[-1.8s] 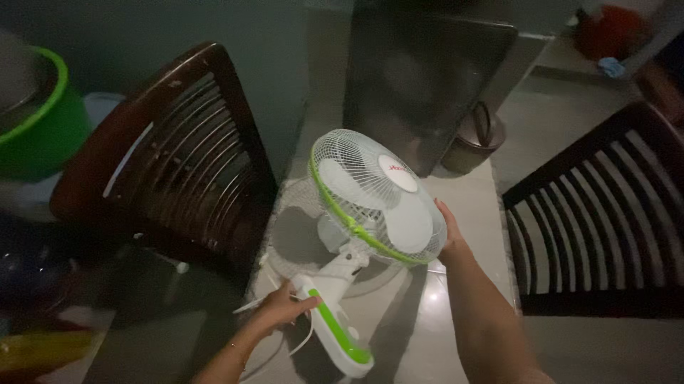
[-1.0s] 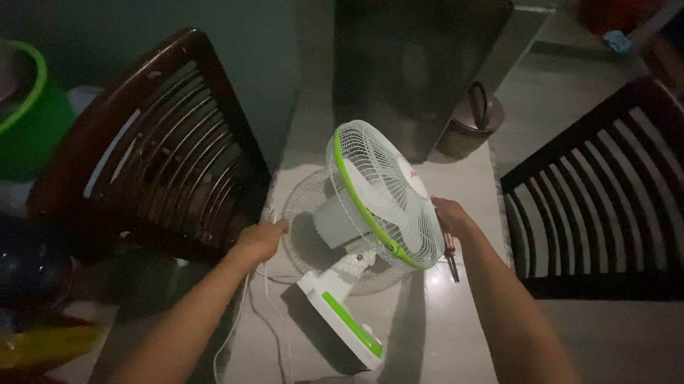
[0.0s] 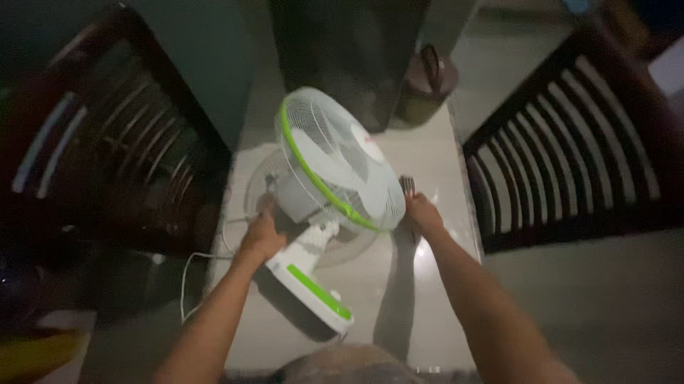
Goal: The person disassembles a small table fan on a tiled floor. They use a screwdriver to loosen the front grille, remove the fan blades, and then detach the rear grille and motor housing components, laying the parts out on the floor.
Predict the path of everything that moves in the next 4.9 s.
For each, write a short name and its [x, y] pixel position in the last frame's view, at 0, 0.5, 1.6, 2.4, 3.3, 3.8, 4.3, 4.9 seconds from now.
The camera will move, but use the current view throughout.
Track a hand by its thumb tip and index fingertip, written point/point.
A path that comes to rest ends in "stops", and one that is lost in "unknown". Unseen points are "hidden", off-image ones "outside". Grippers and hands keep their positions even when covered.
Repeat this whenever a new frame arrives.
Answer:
red-handled screwdriver: [410, 205] [407, 255] [393, 245] stops
left hand: [285, 235]/[267, 198] [296, 246]/[287, 210] [343, 218]/[350, 201] [350, 219]/[352, 210] [353, 221]/[353, 213] [353, 220]/[352, 214] [351, 223]/[351, 214] [347, 222]/[345, 207]
right hand: [403, 202]/[402, 195] [412, 254]/[406, 250] [389, 253]/[397, 242] [386, 258]/[404, 244] [386, 252]/[392, 257] [389, 254]/[400, 254] [391, 251]/[392, 259] [394, 247]/[392, 258]

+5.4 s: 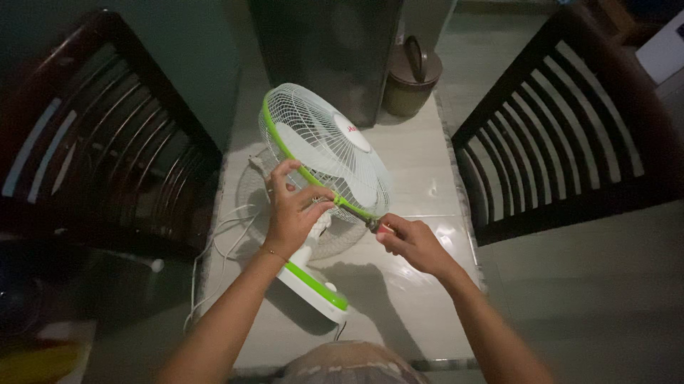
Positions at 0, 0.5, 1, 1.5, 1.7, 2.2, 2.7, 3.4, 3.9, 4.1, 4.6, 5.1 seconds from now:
red-handled screwdriver: [381, 227] [378, 222] [383, 223] [383, 221] [386, 220] [384, 220] [384, 225] [387, 220] [386, 219] [386, 217] [384, 212] [385, 208]
left hand: [333, 209]/[328, 200] [328, 202]/[318, 176] [323, 202]/[323, 180] [324, 201]/[323, 183] [328, 203]/[326, 183] [331, 200]/[325, 193] [338, 209]/[326, 197] [339, 203]/[327, 194] [340, 202]/[327, 195] [341, 201]/[327, 193] stops
right hand: [378, 236]/[379, 239] [379, 233]/[378, 213] [378, 230]/[382, 228] [377, 226]/[382, 226] [375, 236]/[388, 222] [377, 234]/[386, 221] [374, 239]/[387, 228] [382, 226]/[389, 226] [381, 227]/[390, 224] [378, 233]/[392, 220] [380, 228]/[389, 215] [380, 223]/[389, 205]

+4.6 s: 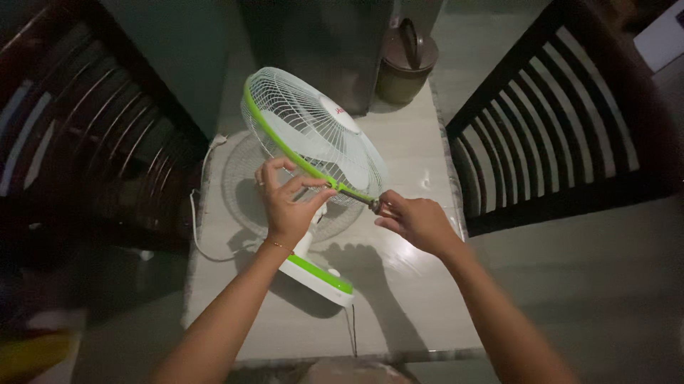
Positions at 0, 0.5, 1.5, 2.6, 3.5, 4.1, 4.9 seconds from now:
white table fan: [307, 182] [305, 182] [309, 184] [311, 186] [317, 182] [320, 189] [319, 183]
green grille rim ring: [294, 157] [291, 156] [295, 159] [296, 159] [303, 153] [307, 163] [303, 156]
red-handled screwdriver: [383, 207] [383, 202] [384, 210] [389, 253] [394, 255] [394, 255] [388, 256]
left hand: [333, 195]/[321, 185] [332, 194]/[319, 185] [334, 195]/[322, 185] [332, 196]/[322, 176] [325, 173]/[323, 166] [297, 168]/[301, 144] [349, 213]/[360, 188]
right hand: [378, 222]/[387, 209] [377, 218]/[386, 198] [379, 222]/[391, 210] [388, 257]/[387, 250] [341, 189]/[348, 174] [365, 204]/[371, 173] [394, 261]/[394, 243]

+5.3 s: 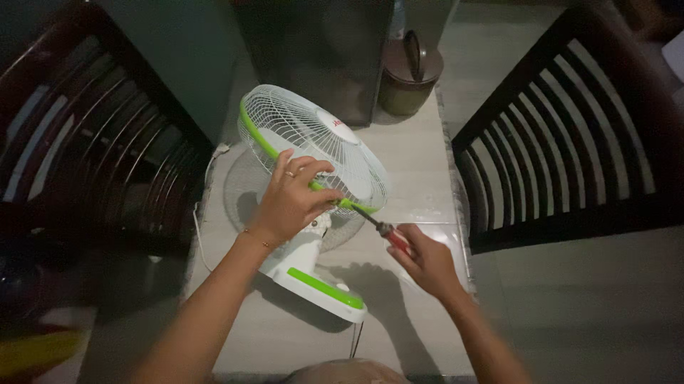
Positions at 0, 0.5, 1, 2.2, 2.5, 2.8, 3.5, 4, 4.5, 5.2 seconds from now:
green grille rim ring: [292, 166] [290, 166] [290, 165] [295, 169] [292, 167] [293, 167] [297, 172] [293, 173] [300, 176] [331, 153]
white front grille with logo: [321, 143] [320, 142] [320, 142] [326, 145] [323, 142] [324, 143] [327, 147] [325, 148] [324, 148] [341, 160]
red-handled screwdriver: [393, 236] [389, 230] [390, 228] [389, 224] [388, 221] [389, 222] [394, 274] stops
left hand: [331, 211]/[339, 200] [333, 208]/[337, 201] [334, 209]/[334, 199] [335, 212]/[334, 204] [335, 212]/[335, 203] [333, 213]/[334, 201] [329, 212]/[334, 198] [331, 213]/[336, 193] [294, 179]/[295, 168] [293, 161]/[285, 117]
right hand: [392, 252]/[399, 237] [388, 243]/[395, 224] [396, 236]/[395, 231] [388, 238]/[392, 221] [389, 235]/[395, 215] [389, 239]/[396, 220] [369, 247]/[377, 226] [343, 215]/[349, 199] [361, 215]/[359, 176] [373, 194]/[366, 178]

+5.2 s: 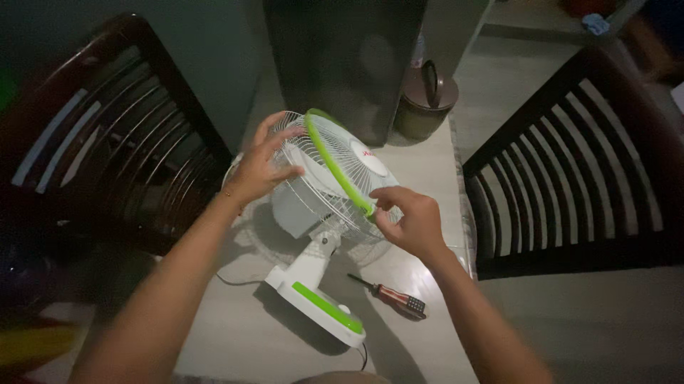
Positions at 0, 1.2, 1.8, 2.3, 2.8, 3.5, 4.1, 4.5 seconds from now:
white table fan: [321, 219] [282, 248] [285, 243] [286, 246] [278, 241] [282, 223] stops
green grille rim ring: [342, 169] [377, 174] [428, 203] [420, 200] stops
white front grille with logo: [351, 176] [312, 205] [315, 201] [314, 204] [313, 204] [428, 187] [428, 195] [425, 195]
left hand: [306, 174]/[301, 133] [287, 178]/[250, 190] [288, 170]/[246, 176] [286, 168]/[245, 171] [295, 156]/[270, 152] [372, 146]/[369, 149] [394, 183]/[363, 177] [388, 184]/[368, 170]
right hand: [379, 211]/[374, 195] [426, 221]/[422, 208] [409, 248]/[404, 243] [384, 222]/[385, 218] [365, 212]/[359, 239] [497, 208]/[483, 209] [489, 182]/[487, 190] [479, 184]/[493, 193]

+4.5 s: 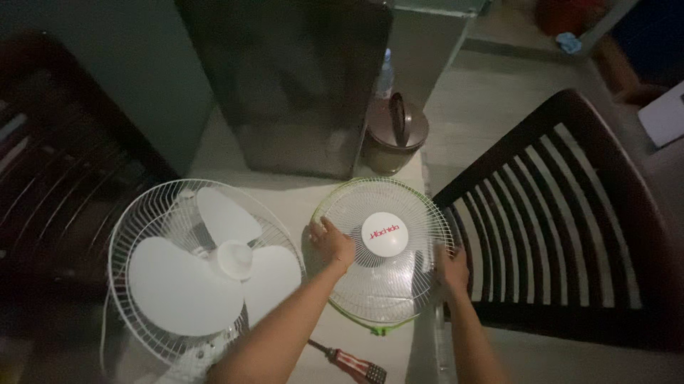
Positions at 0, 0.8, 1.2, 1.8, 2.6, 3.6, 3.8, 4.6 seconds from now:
white table fan: [208, 283] [202, 298] [208, 293] [203, 296] [205, 295] [208, 293] [211, 289] [201, 301]
white front grille with logo: [382, 249] [359, 258] stops
left hand: [341, 233]/[318, 217] [121, 277]/[62, 237] [115, 254]/[116, 212] [149, 326]/[124, 256] [143, 287]/[117, 257] [149, 293]/[119, 265] [150, 290]/[114, 264] [145, 298]/[110, 271]
right hand: [440, 242]/[457, 248] [209, 256]/[229, 255] [211, 285]/[217, 269] [214, 285]/[227, 272] [216, 289]/[223, 270] [211, 278]/[218, 265] [232, 251]/[241, 250] [205, 299]/[209, 281]

